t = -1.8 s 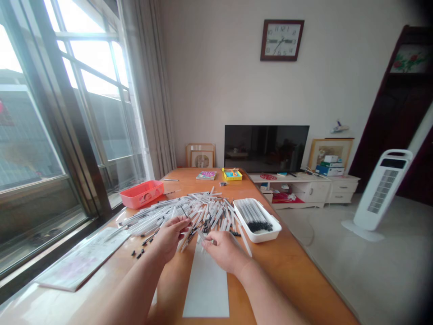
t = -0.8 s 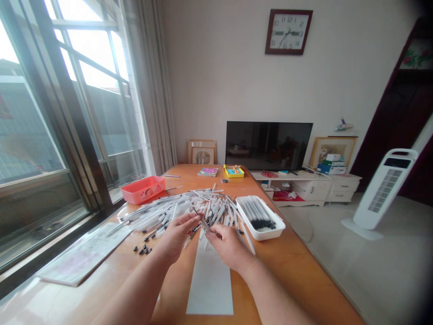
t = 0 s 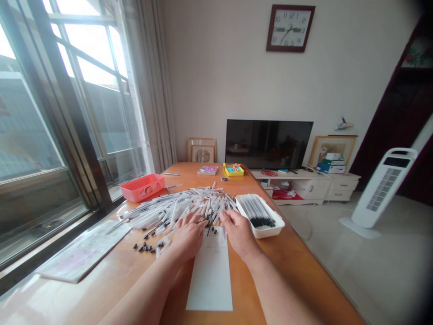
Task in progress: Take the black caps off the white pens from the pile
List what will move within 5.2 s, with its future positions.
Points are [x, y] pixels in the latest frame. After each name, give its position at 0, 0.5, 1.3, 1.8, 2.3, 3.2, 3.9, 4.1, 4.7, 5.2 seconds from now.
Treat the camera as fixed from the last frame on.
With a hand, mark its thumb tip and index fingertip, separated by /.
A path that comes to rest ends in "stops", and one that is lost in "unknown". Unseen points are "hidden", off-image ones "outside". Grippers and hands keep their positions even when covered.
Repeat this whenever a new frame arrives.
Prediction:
white pen: [225, 217] [224, 217] [210, 227] [210, 226] [210, 226] [209, 231] [211, 238] stops
left hand: [203, 233]/[211, 226] [203, 230]/[207, 231] [200, 213]/[201, 220] [201, 214]/[203, 221] [203, 215]/[204, 222] [200, 213]/[198, 224] [200, 213]/[202, 220] [200, 214]/[205, 215] [200, 214]/[203, 217] [199, 213]/[205, 213]
right hand: [223, 214]/[220, 221] [221, 215]/[220, 224] [212, 231]/[215, 242] [213, 231]/[216, 242] [213, 232]/[212, 234] [206, 231]/[208, 240] [207, 229]/[208, 244] [207, 228]/[208, 246] [206, 229]/[207, 246] [207, 228]/[206, 239]

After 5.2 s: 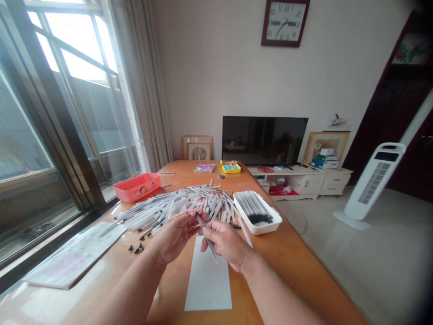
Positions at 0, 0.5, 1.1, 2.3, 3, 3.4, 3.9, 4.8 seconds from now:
white pen: [207, 238] [208, 238] [209, 240] [227, 225] [227, 227] [227, 227] [218, 222] [210, 217]
small black cap: hidden hidden hidden hidden hidden hidden [186, 216] [195, 219]
left hand: [196, 212]/[201, 212] [195, 213]/[200, 213] [196, 214]/[201, 216] [167, 212]/[167, 210] [158, 245]/[164, 239] [165, 241]/[166, 239] [186, 217]/[190, 212] [194, 219]/[193, 218]
right hand: [204, 227]/[203, 238] [206, 226]/[201, 237] [204, 227]/[200, 237] [227, 210]/[224, 216] [226, 210]/[224, 216] [226, 210]/[223, 216] [221, 212]/[221, 217] [220, 212]/[220, 212]

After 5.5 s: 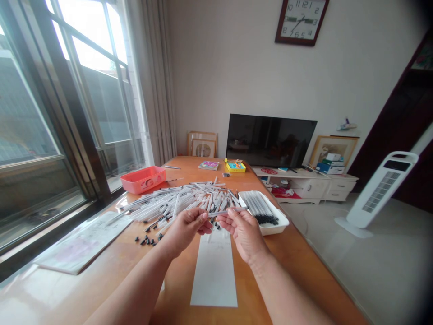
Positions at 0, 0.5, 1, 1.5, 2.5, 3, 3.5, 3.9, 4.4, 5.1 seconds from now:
white pen: [219, 214] [220, 214] [221, 211] [224, 209] [265, 202] [264, 203] hidden hidden hidden hidden
left hand: [209, 214]/[210, 221] [211, 215]/[212, 222] [209, 212]/[210, 221] [209, 212]/[207, 224] [192, 202]/[190, 204] [184, 201]/[182, 203] [173, 218]/[173, 217] [173, 233]/[175, 234] unknown
right hand: [232, 209]/[230, 210] [231, 209]/[230, 211] [229, 207]/[227, 211] [244, 202]/[242, 201] [271, 208]/[270, 207] [270, 211]/[268, 210] [252, 208]/[251, 207] [233, 218]/[231, 219] [232, 219]/[230, 221] [226, 214]/[226, 224]

